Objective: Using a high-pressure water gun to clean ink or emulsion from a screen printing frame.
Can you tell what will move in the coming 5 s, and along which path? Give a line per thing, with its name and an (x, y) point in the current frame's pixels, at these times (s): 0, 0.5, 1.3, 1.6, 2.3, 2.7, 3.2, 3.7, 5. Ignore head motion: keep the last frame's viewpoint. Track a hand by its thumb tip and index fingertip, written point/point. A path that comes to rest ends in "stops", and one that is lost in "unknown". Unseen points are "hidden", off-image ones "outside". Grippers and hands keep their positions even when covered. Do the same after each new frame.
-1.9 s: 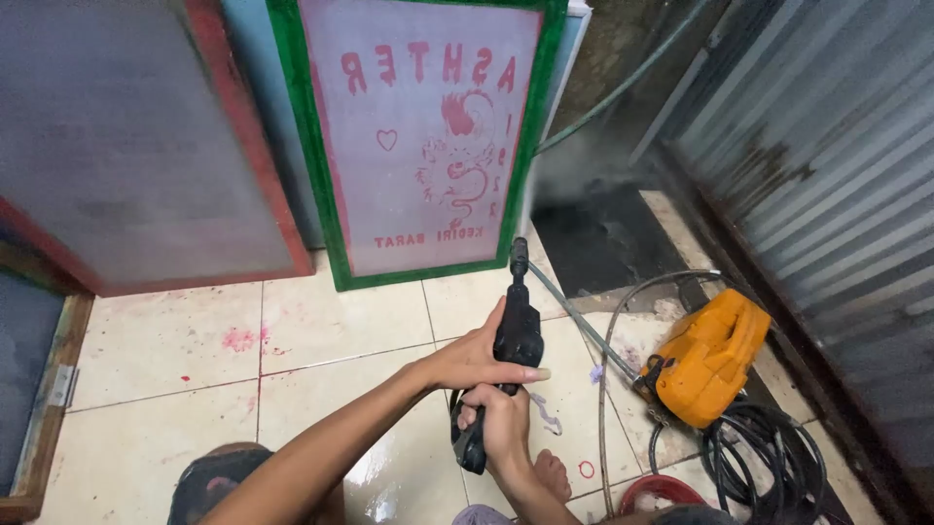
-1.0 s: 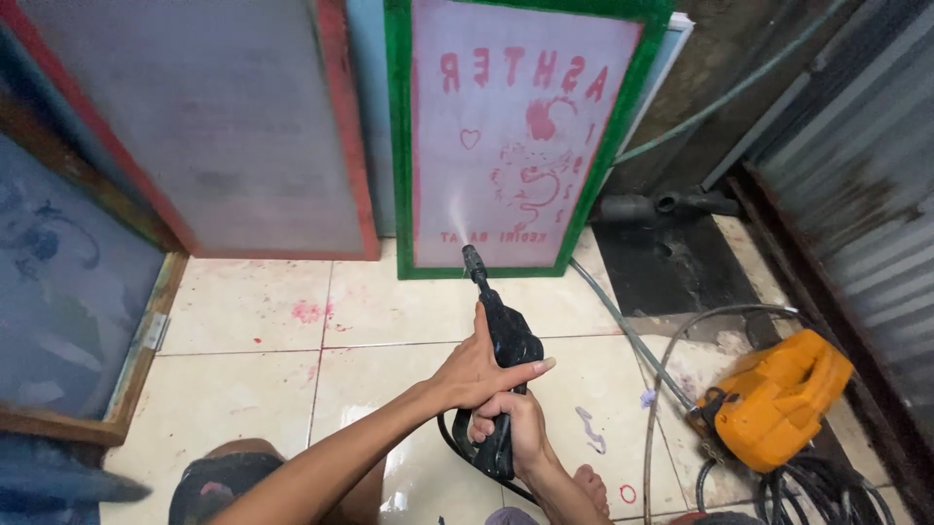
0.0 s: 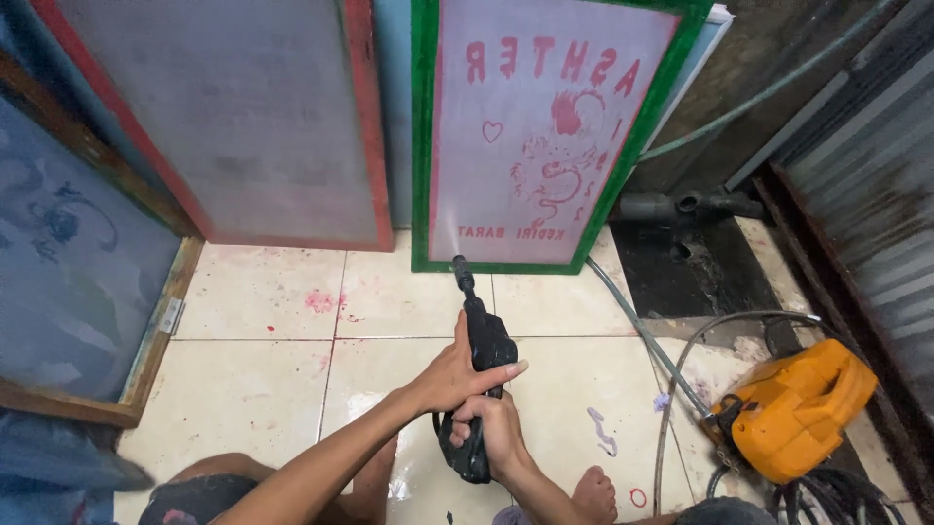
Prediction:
black pressure washer spray gun: (486, 350) (492, 351) (543, 355) (567, 358) (615, 370) (588, 371) (559, 368) (554, 369) (486, 358)
left hand: (522, 366)/(485, 311) (528, 366)/(465, 309) (580, 379)/(539, 309) (606, 385)/(560, 317) (643, 404)/(609, 324) (625, 395)/(571, 327) (594, 390)/(543, 325) (582, 390)/(547, 327) (518, 367)/(451, 323)
right hand: (461, 417)/(476, 419) (467, 418)/(484, 417) (505, 413)/(514, 425) (524, 413)/(531, 427) (561, 414)/(556, 431) (549, 416)/(553, 433) (525, 416)/(525, 433) (513, 417)/(515, 429) (471, 421)/(479, 428)

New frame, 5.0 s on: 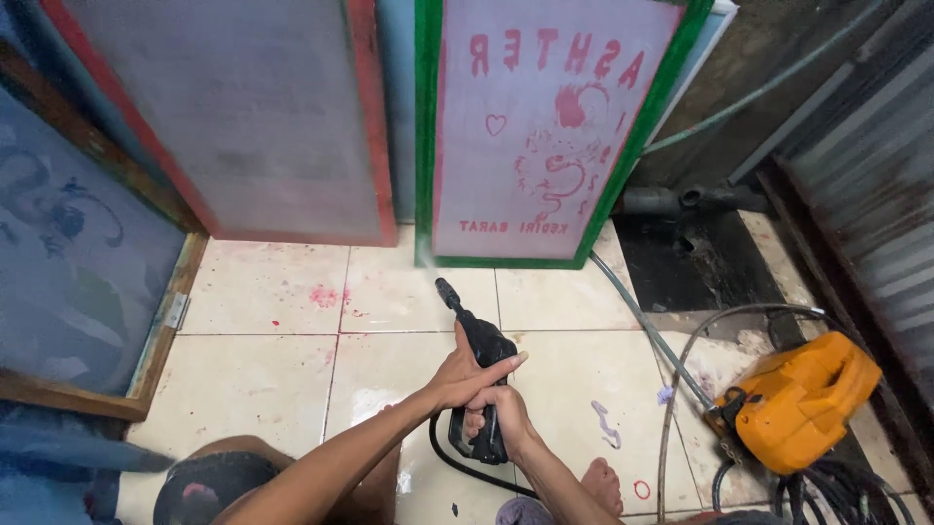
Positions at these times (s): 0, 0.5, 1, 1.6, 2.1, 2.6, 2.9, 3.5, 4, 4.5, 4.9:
black pressure washer spray gun: (489, 349) (546, 345) (610, 350) (555, 339) (507, 326) (519, 327) (553, 327) (631, 341) (623, 325) (565, 312) (517, 298)
left hand: (522, 356)/(455, 314) (573, 369)/(529, 312) (629, 382)/(600, 308) (593, 357)/(527, 296) (546, 340)/(470, 292) (555, 345)/(488, 283) (586, 354)/(538, 281) (665, 375)/(617, 292) (664, 361)/(608, 271) (609, 342)/(532, 259) (568, 320)/(473, 252)
right hand: (474, 410)/(483, 417) (509, 400)/(512, 412) (556, 399)/(555, 412) (520, 400)/(522, 417) (485, 394)/(496, 405) (485, 396)/(497, 403) (511, 394)/(517, 405) (574, 395)/(575, 411) (565, 388)/(568, 406) (523, 390)/(531, 404) (488, 379)/(500, 382)

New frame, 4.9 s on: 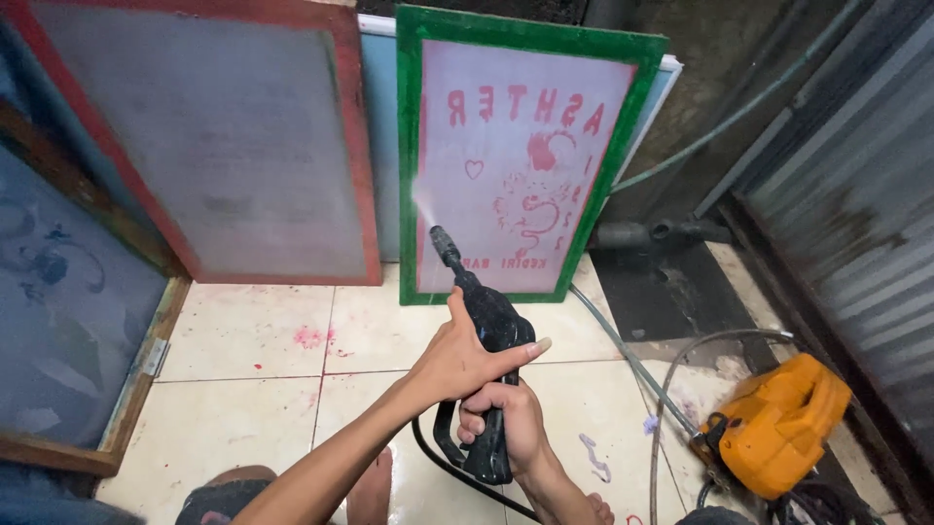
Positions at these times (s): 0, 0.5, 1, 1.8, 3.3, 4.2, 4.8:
black pressure washer spray gun: (496, 328) (514, 315) (585, 323) (606, 304) (588, 268) (563, 260) (562, 263)
left hand: (542, 346)/(453, 286) (558, 341)/(472, 268) (620, 358)/(559, 271) (643, 341)/(580, 252) (633, 300)/(554, 211) (605, 295)/(526, 202) (604, 289)/(522, 211)
right hand: (472, 408)/(483, 411) (478, 399)/(493, 408) (535, 390)/(547, 404) (557, 383)/(565, 401) (539, 353)/(558, 370) (523, 357)/(542, 366) (521, 353)/(537, 362)

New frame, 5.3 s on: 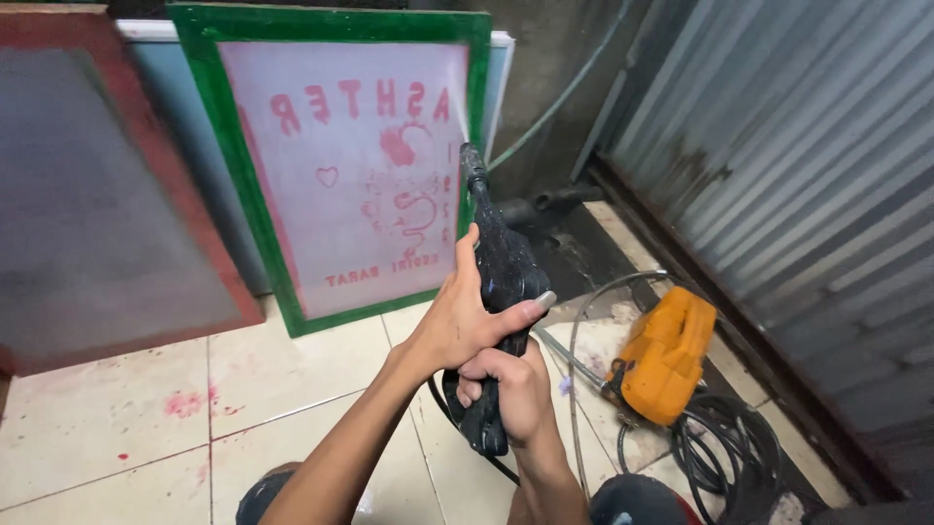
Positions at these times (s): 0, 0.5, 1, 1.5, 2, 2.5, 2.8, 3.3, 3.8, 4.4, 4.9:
black pressure washer spray gun: (505, 277) (485, 278) (484, 294) (485, 288) (487, 289) (488, 300) (486, 297) (459, 287) (328, 302) (325, 315) (397, 305)
left hand: (539, 306)/(472, 227) (510, 312)/(460, 220) (513, 314)/(457, 244) (522, 311)/(461, 235) (518, 309)/(461, 239) (525, 309)/(471, 279) (530, 319)/(454, 263) (478, 315)/(445, 237) (355, 333)/(295, 253) (359, 331)/(295, 274) (426, 323)/(366, 259)
right hand: (469, 369)/(485, 382) (438, 368)/(450, 385) (447, 376)/(461, 385) (451, 369)/(468, 376) (449, 368)/(462, 371) (456, 363)/(465, 370) (464, 364)/(445, 333) (407, 374)/(418, 386) (304, 432)/(325, 441) (307, 437)/(333, 438) (367, 414)/(386, 417)

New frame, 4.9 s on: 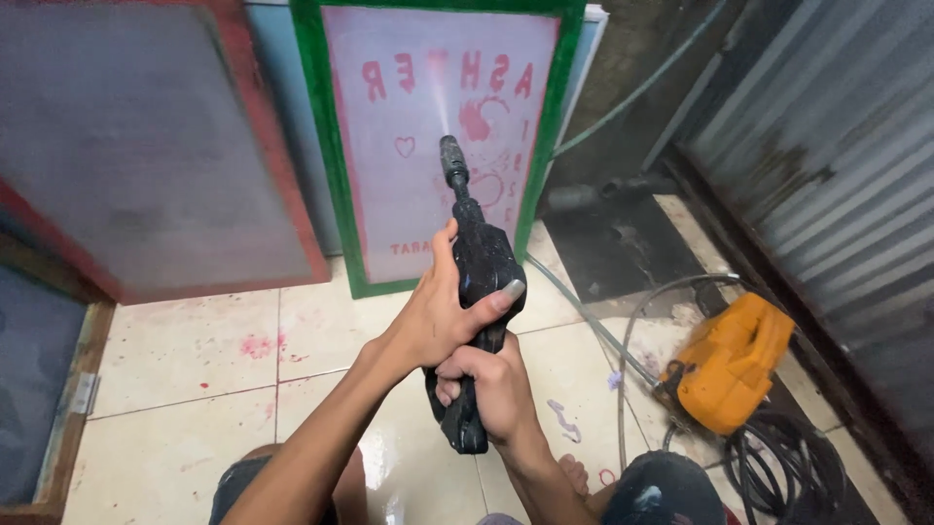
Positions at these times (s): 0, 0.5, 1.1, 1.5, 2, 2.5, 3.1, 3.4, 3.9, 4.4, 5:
black pressure washer spray gun: (483, 270) (556, 276) (556, 281) (494, 282) (440, 286) (456, 287) (406, 293) (405, 295) (408, 296) (411, 297) (419, 311)
left hand: (515, 289)/(452, 223) (583, 297)/(532, 235) (586, 295)/(530, 236) (529, 293)/(456, 243) (478, 288)/(405, 261) (485, 294)/(427, 249) (429, 296)/(379, 255) (431, 296)/(373, 258) (435, 290)/(377, 267) (438, 291)/(381, 269) (444, 301)/(391, 293)
right hand: (447, 369)/(464, 374) (512, 363)/(528, 374) (518, 362)/(531, 369) (471, 369)/(483, 374) (431, 375)/(433, 370) (430, 375)/(441, 375) (387, 378)/(403, 375) (392, 380)/(408, 374) (396, 377)/(408, 374) (400, 376)/(418, 370) (409, 374)/(411, 363)

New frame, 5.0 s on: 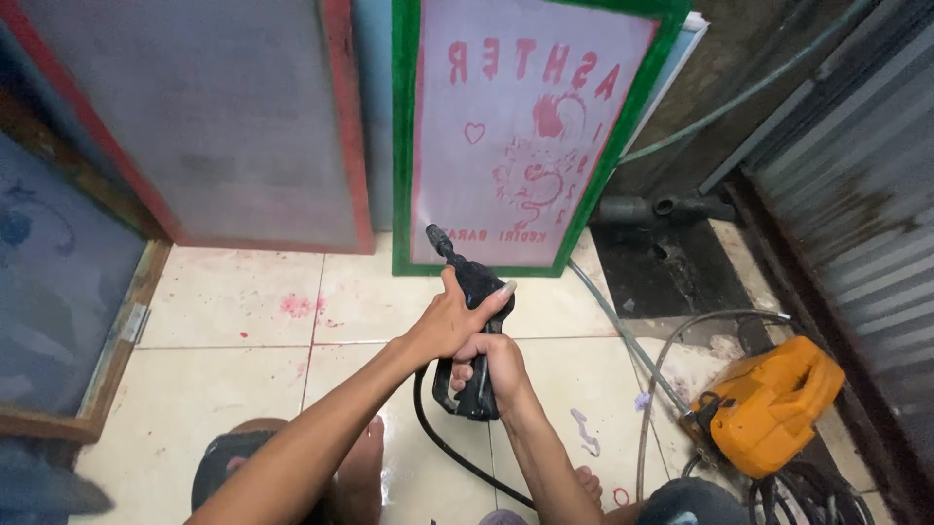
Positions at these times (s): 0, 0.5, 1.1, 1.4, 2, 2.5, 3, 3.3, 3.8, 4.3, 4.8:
black pressure washer spray gun: (480, 296) (475, 304) (523, 339) (538, 344) (532, 358) (529, 352) (528, 353) (534, 352) (539, 358) (545, 362) (566, 323)
left hand: (517, 291)/(454, 274) (513, 297)/(456, 285) (541, 345)/(514, 306) (559, 356)/(527, 311) (569, 354)/(511, 331) (559, 357)/(512, 320) (561, 357)/(512, 324) (566, 357)/(516, 318) (568, 365)/(520, 322) (565, 383)/(541, 321) (590, 346)/(551, 279)
right hand: (459, 356)/(461, 346) (457, 364)/(465, 356) (481, 385)/(486, 395) (491, 389)/(500, 400) (505, 392)/(509, 401) (495, 398)/(493, 407) (495, 401)/(496, 411) (499, 400)/(500, 412) (498, 405)/(497, 417) (492, 413)/(491, 425) (520, 390)/(529, 398)

